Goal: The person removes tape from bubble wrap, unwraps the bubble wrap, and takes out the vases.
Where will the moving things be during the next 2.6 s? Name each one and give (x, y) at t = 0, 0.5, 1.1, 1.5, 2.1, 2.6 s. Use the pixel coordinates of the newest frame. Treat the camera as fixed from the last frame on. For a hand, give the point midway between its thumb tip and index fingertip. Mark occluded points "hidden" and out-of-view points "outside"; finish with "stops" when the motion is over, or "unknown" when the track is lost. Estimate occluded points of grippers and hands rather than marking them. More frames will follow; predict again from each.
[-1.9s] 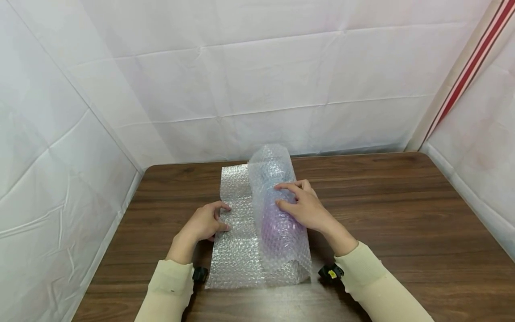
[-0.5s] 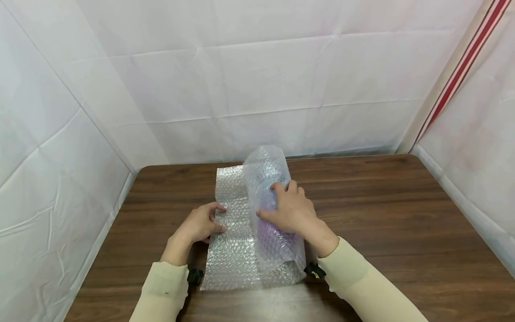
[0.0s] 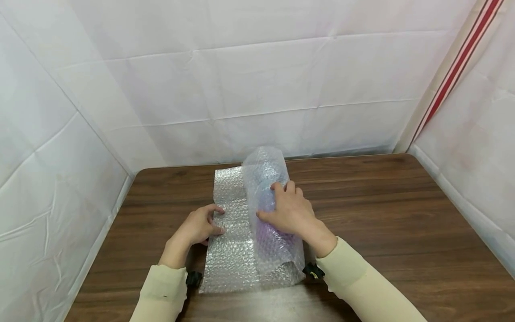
right hand: (267, 199) (267, 199) (271, 195) (272, 195) (274, 193) (278, 191)

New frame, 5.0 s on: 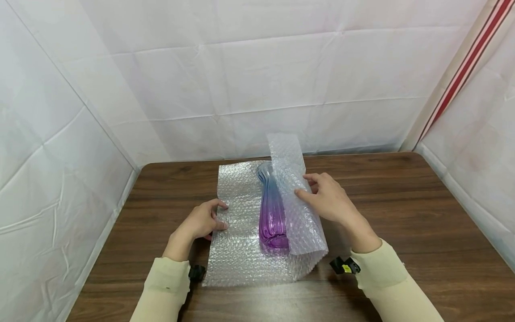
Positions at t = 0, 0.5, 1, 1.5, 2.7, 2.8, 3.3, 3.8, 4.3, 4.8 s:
right hand: (301, 183) (300, 183) (302, 182) (303, 180) (299, 179) (300, 179) (302, 178) (308, 178) (311, 179) (311, 182)

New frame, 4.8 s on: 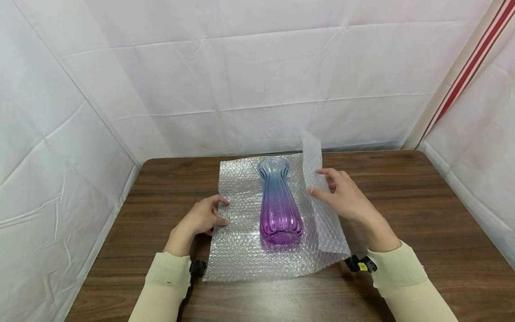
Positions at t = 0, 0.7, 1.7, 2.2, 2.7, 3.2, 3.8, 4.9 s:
right hand: (313, 179) (315, 182) (318, 184) (320, 185) (317, 183) (315, 186) (315, 188) (326, 183)

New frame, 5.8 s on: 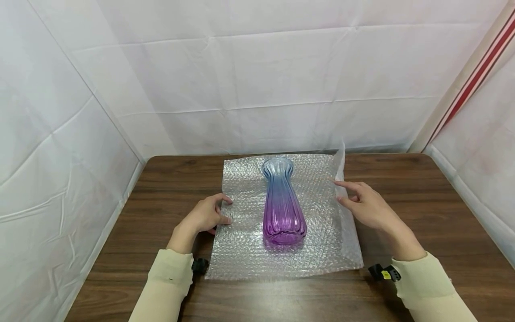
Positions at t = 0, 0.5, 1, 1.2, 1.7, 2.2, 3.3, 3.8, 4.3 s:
right hand: (335, 188) (336, 188) (338, 190) (339, 188) (340, 187) (346, 188) (348, 192) stops

